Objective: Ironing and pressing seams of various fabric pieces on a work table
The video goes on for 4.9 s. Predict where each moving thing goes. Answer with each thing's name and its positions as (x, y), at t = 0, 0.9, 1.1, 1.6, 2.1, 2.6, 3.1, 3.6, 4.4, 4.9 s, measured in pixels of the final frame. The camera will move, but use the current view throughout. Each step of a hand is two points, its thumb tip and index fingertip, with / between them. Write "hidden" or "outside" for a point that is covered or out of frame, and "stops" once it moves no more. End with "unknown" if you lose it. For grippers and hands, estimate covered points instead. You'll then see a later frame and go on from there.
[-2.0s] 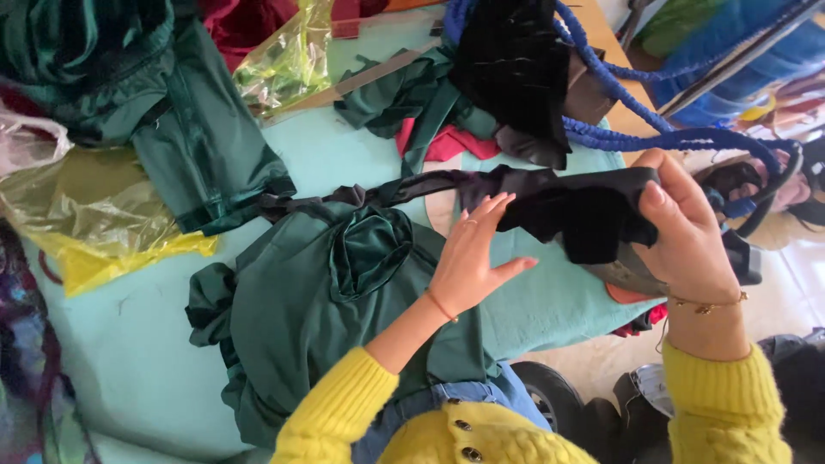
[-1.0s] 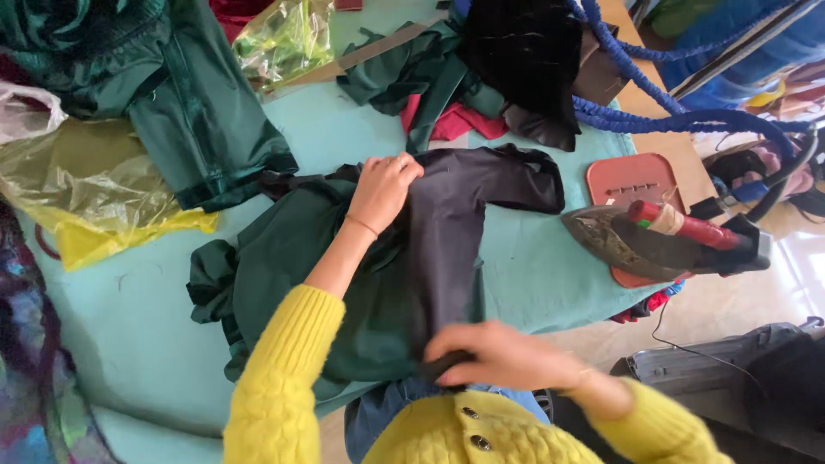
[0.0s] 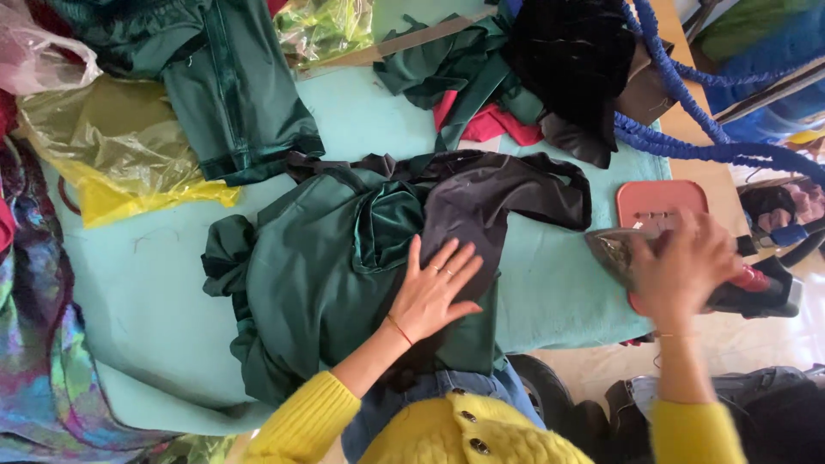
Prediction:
black velvet pressing cloth: (470, 226) (451, 229) (451, 229) (451, 229) (451, 229) (451, 229) (451, 229) (451, 229) (588, 157) (542, 111)
dark green velvet garment: (335, 277) (335, 277) (335, 277) (335, 277) (335, 277) (335, 277) (335, 277) (335, 277) (348, 287) (264, 342)
steam iron with red handle: (690, 271) (529, 250) (526, 233) (515, 230) (515, 230) (517, 227) (546, 235) (678, 261) (663, 284) (663, 284)
left hand: (482, 308)/(481, 259) (425, 260)/(431, 237) (416, 254)/(426, 238) (415, 253)/(418, 235) (413, 253)/(415, 234) (411, 252)/(413, 236) (419, 253)/(416, 239) (425, 245)/(421, 245) (435, 239)/(414, 229) (427, 261)/(433, 238)
right hand: (636, 239)/(679, 213) (508, 261)/(520, 231) (503, 243)/(517, 216) (501, 250)/(515, 216) (504, 248)/(516, 217) (502, 244)/(513, 216) (531, 254)/(539, 224) (661, 260)/(691, 248) (690, 120)/(660, 80) (443, 286)/(423, 254)

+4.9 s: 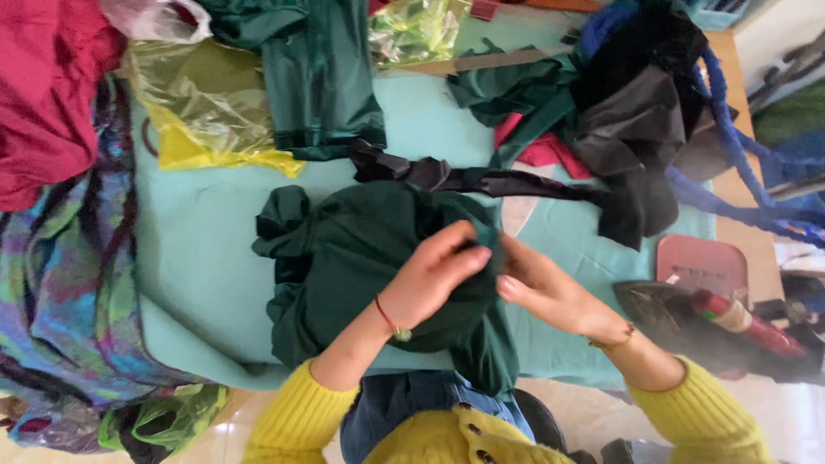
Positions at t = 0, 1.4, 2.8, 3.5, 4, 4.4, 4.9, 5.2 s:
dark green velvet garment: (380, 271) (370, 273) (370, 259) (326, 276) (338, 280) (324, 344) (352, 306) (352, 297)
left hand: (485, 255)/(493, 236) (410, 219)/(417, 212) (370, 189)/(366, 182) (298, 188)/(300, 171) (262, 153)/(270, 151) (203, 185)/(213, 231) (348, 171)/(345, 187) (331, 163)/(320, 180)
right hand: (497, 281)/(478, 250) (476, 192)/(444, 207) (517, 184)/(507, 172) (511, 199)/(529, 189) (552, 154)/(549, 161) (692, 151)/(665, 154) (383, 252)/(388, 213) (409, 228)/(401, 236)

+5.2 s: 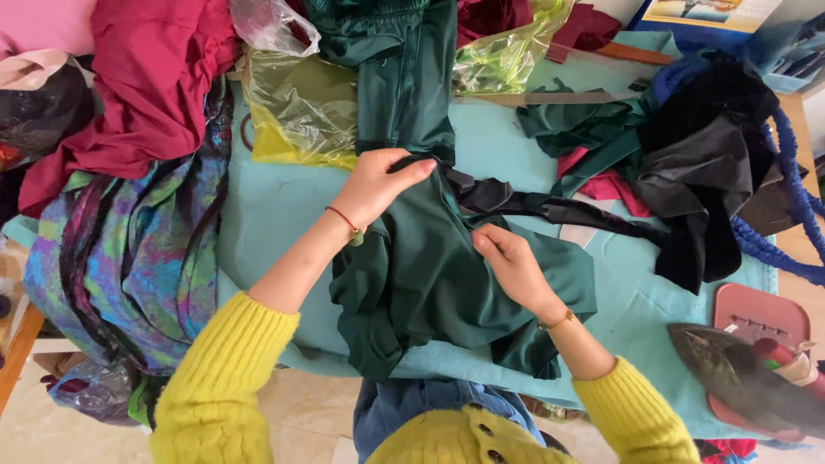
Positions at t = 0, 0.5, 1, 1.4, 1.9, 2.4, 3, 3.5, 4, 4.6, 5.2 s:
dark green velvet garment: (438, 284) (452, 254) (455, 270) (438, 277) (413, 281) (345, 238) (269, 25) (192, 54) stops
multicolored patterned garment: (126, 255) (126, 255) (126, 255) (126, 255) (126, 255) (126, 255) (129, 263) (113, 272) (271, 261) (282, 264) (279, 265)
left hand: (426, 165)/(411, 180) (453, 204)/(457, 201) (404, 263)/(410, 271) (388, 300)/(369, 258) (398, 307)/(391, 291) (363, 289)/(349, 230) (201, 328)/(177, 328) (256, 276)/(260, 262) (432, 209)/(428, 204) (383, 314)/(354, 264) (373, 273)/(373, 263)
right hand: (479, 237)/(468, 244) (490, 253)/(484, 240) (655, 235)/(650, 225) (592, 286)/(584, 242) (532, 316)/(522, 272) (485, 232)/(475, 228) (359, 51)/(374, 4) (356, 233)/(336, 217) (486, 310)/(443, 248) (432, 278)/(442, 287) (473, 240)/(457, 242)

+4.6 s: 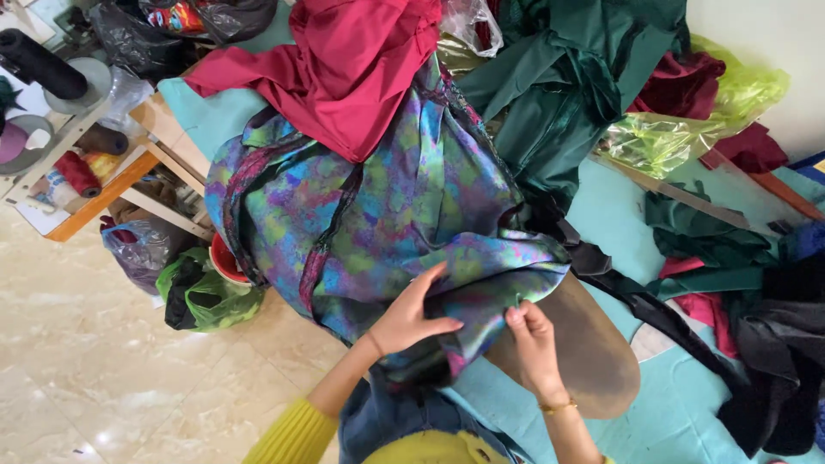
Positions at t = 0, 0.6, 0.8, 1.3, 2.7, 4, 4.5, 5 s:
multicolored patterned garment: (387, 232) (386, 232) (396, 233) (429, 246) (442, 254) (510, 169) (412, 126) (378, 141)
left hand: (459, 322)/(447, 263) (465, 281)/(471, 272) (488, 243)/(496, 227) (536, 237)/(501, 205) (479, 190)/(484, 169) (431, 70)/outside outside (229, 100)/(212, 57)
right hand: (509, 311)/(516, 324) (573, 297)/(556, 292) (598, 289)/(582, 285) (653, 252)/(638, 250) (621, 280)/(615, 225) (735, 158)/(745, 62) unknown

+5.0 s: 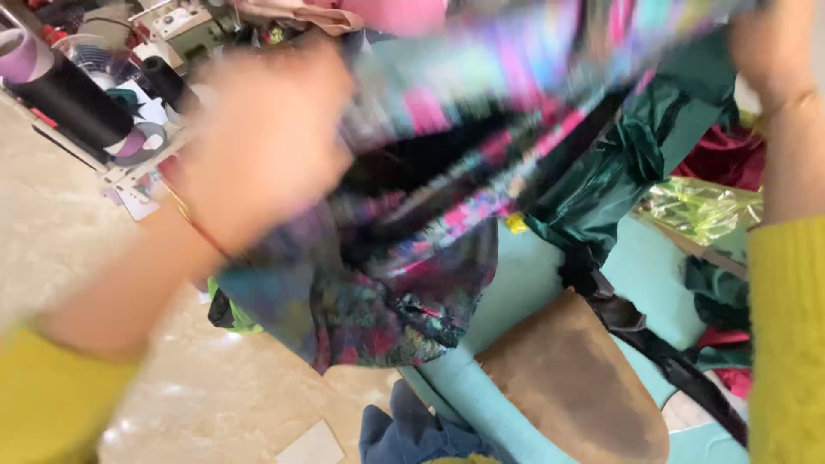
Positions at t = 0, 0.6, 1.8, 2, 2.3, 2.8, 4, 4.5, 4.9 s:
multicolored patterned garment: (425, 180) (514, 270) (500, 290) (512, 325) (562, 409) (592, 398) (608, 396) (613, 386) (627, 408)
crimson red fabric: hidden (346, 207) (356, 189) (359, 214) (382, 255) (404, 251) (425, 232) (418, 236) (415, 242)
brown padded pressing board: (574, 384) (617, 421) (631, 386) hidden hidden hidden hidden hidden hidden
left hand: (316, 134)/(311, 101) (521, 357)/(488, 370) outside/(507, 461) outside outside (534, 392)/(527, 390) (554, 365)/(558, 329) (555, 370)/(560, 337) (568, 337)/(562, 314)
right hand: (722, 37)/(715, 9) (606, 409)/(647, 371) (673, 385)/(612, 361) (622, 388)/(639, 372) outside (558, 306)/(599, 284) outside (608, 461)/(617, 450) outside

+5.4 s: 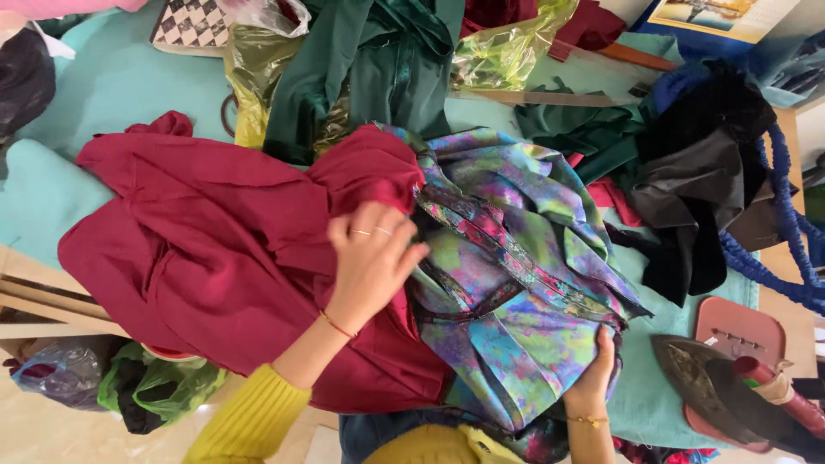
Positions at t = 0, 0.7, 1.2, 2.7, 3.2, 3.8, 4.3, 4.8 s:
multicolored patterned garment: (516, 271) (485, 272) (486, 271) (484, 255) (497, 263) (490, 267) (505, 259) (502, 262)
crimson red fabric: (245, 258) (228, 268) (214, 267) (247, 274) (252, 258) stops
left hand: (426, 247)/(410, 235) (407, 331)/(387, 332) (429, 226)/(426, 229) (535, 365)/(522, 368) (454, 333)/(439, 274) (423, 307)/(390, 258) (488, 308)/(476, 265) (502, 310)/(488, 268)
right hand: (601, 331)/(577, 312) (579, 306)/(556, 289) (588, 303)/(565, 288) (574, 284)/(567, 285) (611, 298)/(635, 285) (566, 204)/(580, 207) (507, 302)/(511, 275) (523, 283)/(519, 258)

